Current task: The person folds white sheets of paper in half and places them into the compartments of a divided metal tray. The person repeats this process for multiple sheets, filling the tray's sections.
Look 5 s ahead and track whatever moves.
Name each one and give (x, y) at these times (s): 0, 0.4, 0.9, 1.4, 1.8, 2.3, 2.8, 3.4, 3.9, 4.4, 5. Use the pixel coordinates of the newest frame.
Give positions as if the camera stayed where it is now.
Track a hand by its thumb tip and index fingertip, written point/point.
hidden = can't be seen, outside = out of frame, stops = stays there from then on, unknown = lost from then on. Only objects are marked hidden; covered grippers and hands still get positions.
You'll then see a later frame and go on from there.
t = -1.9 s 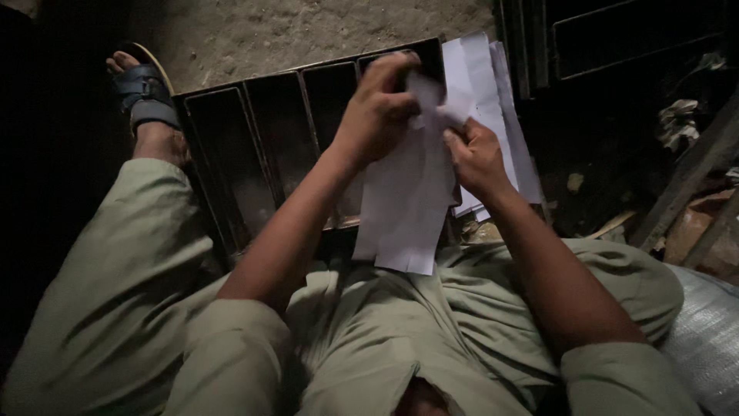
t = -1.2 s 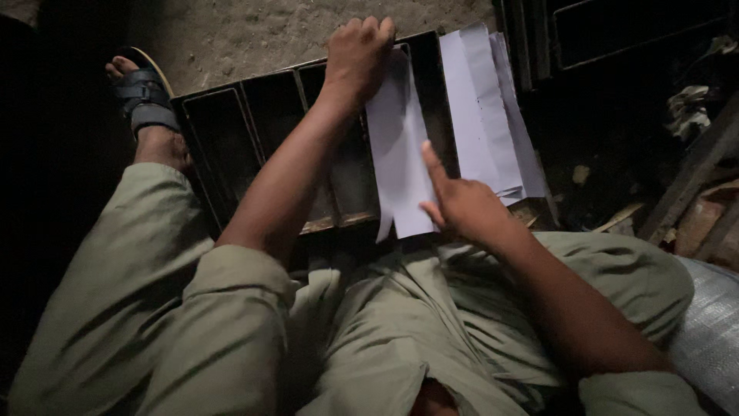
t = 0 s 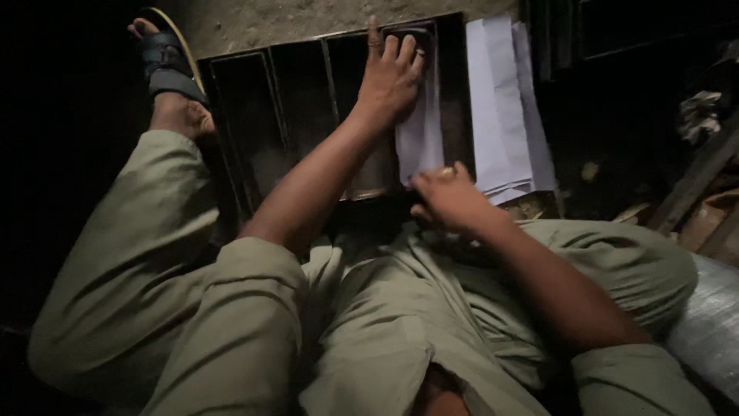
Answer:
white paper sheet: (423, 121) (419, 110) stops
white paper sheet: hidden (493, 102) (502, 98) (491, 101) (406, 156) (401, 169) (382, 138) (359, 132) (354, 121) (358, 130) (360, 130)
left hand: (413, 71)/(418, 49) (414, 125)/(408, 114) (418, 161)/(413, 148) (428, 147)/(429, 127) (398, 96)/(402, 89) (408, 93)/(414, 89) (361, 42)/(367, 37) (354, 159)/(366, 143) (370, 190)/(357, 178) (362, 75)/(363, 56) (355, 81)/(355, 82)
right hand: (416, 211)/(415, 178) (458, 138)/(453, 125) (483, 154)/(485, 153) (491, 116)/(500, 121) (422, 165)/(437, 143) (441, 113)/(429, 102) (415, 159)/(426, 106) (423, 198)/(393, 166) (379, 209)/(385, 184) (372, 227)/(362, 194) (477, 390)/(414, 356)

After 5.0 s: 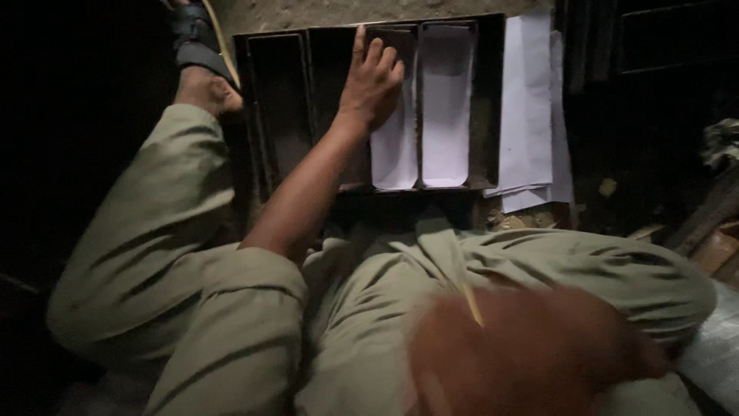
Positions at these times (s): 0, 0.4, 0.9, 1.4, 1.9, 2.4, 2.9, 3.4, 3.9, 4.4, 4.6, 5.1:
white paper sheet: (396, 121) (387, 108) stops
white paper sheet: (525, 102) (525, 102) (528, 85) (541, 92) (411, 144) (400, 167) (337, 132) (338, 131) (337, 116) (339, 116) (338, 123) (340, 123)
left hand: (388, 73)/(387, 75) (381, 71)/(383, 71) (372, 76)/(377, 80) (435, 91)/(430, 66) (399, 84)/(401, 77) (421, 85)/(428, 78) (312, 31)/(313, 30) (317, 98)/(329, 78) (337, 173)/(330, 167) (340, 102)/(338, 89) (339, 79)/(343, 57) (337, 88)/(332, 85)
right hand: (510, 387)/(451, 347) (510, 127)/(513, 116) (507, 149)/(520, 140) (477, 137)/(475, 133) (477, 108)/(487, 92) (464, 109)/(452, 89) (379, 191)/(380, 137) (399, 191)/(376, 155) (351, 204)/(365, 187) (347, 205)/(338, 180) (350, 204)/(333, 184) (508, 327)/(474, 305)

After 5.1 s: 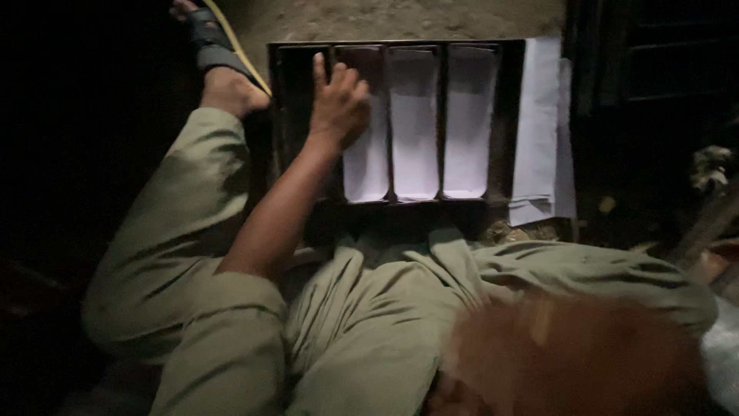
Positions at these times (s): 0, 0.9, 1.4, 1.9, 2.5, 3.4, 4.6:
white paper sheet: (537, 125) (537, 120) (538, 130) (414, 148) (375, 176) (323, 151) (334, 147)
left hand: (363, 100)/(357, 97) (354, 98)/(351, 101) (357, 105)/(354, 105) (396, 108)/(394, 102) (371, 98)/(373, 85) (293, 76)/(298, 52) (320, 102)/(322, 80)
right hand: (569, 327)/(546, 303) (516, 158)/(527, 149) (548, 123)/(553, 129) (380, 201)/(387, 189) (410, 109)/(400, 98) (368, 229)/(357, 183) (331, 226)/(316, 202)

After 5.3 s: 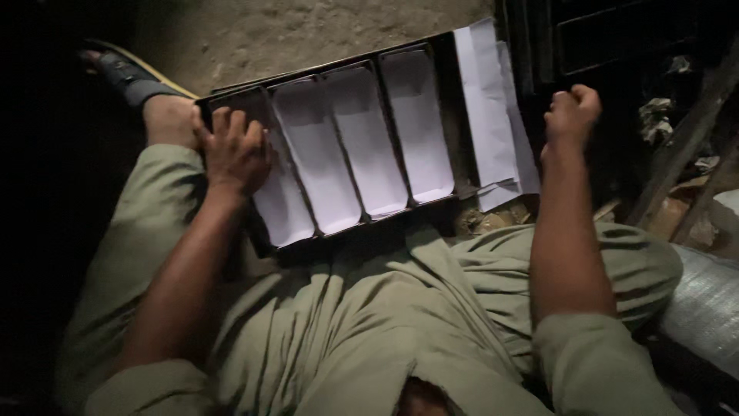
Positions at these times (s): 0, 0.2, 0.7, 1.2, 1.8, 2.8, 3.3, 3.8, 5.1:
divided dark metal tray: (629, 37) (627, 32) (613, 47) (376, 131) (351, 137) (333, 139) (328, 143) stops
white paper sheet: hidden hidden hidden hidden hidden (487, 116) (487, 116) (487, 116) (470, 189)
left hand: (265, 136)/(254, 138) (264, 136)/(253, 138) (292, 118)/(283, 105) (222, 184)/(229, 157) (209, 167)/(232, 155) (211, 154)/(174, 121) (284, 153)/(251, 118) (373, 170)/(360, 129) (462, 139)/(454, 103)
right hand: (553, 86)/(562, 74) (568, 67)/(571, 68) (567, 97)/(560, 96) (513, 191)/(516, 184) (481, 125)/(456, 128) (315, 339)/(301, 287) (402, 403)/(363, 387) (517, 114)/(509, 95) (426, 242)/(428, 235)

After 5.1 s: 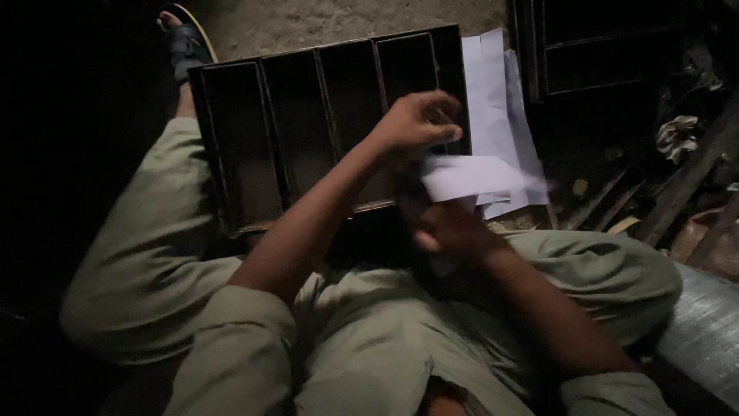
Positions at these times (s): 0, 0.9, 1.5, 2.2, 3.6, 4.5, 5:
white paper sheet: (468, 185) (430, 173) (428, 181) (430, 187) (418, 118) (419, 119) (406, 110)
left hand: (459, 132)/(456, 101) (403, 116)/(419, 103) (424, 100)/(427, 94) (450, 105)/(449, 100) (427, 199)/(410, 185) (425, 182)/(409, 169) (426, 212)/(402, 200)
right hand: (421, 233)/(423, 227) (469, 141)/(468, 131) (468, 125)/(455, 118) (476, 130)/(470, 106) (430, 220)/(436, 187) (486, 134)/(487, 122) (474, 162)/(479, 161)

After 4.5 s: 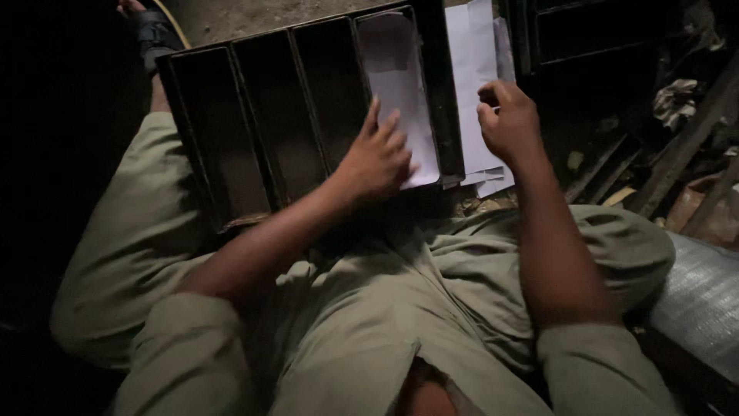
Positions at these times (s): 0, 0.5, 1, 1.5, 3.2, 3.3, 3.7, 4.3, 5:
white paper sheet: (400, 99) (381, 94) stops
white paper sheet: (473, 81) (478, 81) (458, 124) (390, 192) (343, 125) (345, 128) (339, 124) (342, 120) (348, 126)
left hand: (413, 164)/(396, 151) (415, 195)/(391, 183) (423, 95)/(418, 68) (371, 157)/(415, 111) unknown
right hand: (474, 110)/(475, 97) (465, 139)/(470, 137) (409, 172)/(415, 169) (394, 196)/(380, 174) (388, 199)/(379, 154) (398, 176)/(383, 144) (385, 185)/(383, 177) (373, 205)/(354, 185) (498, 404)/(455, 402)

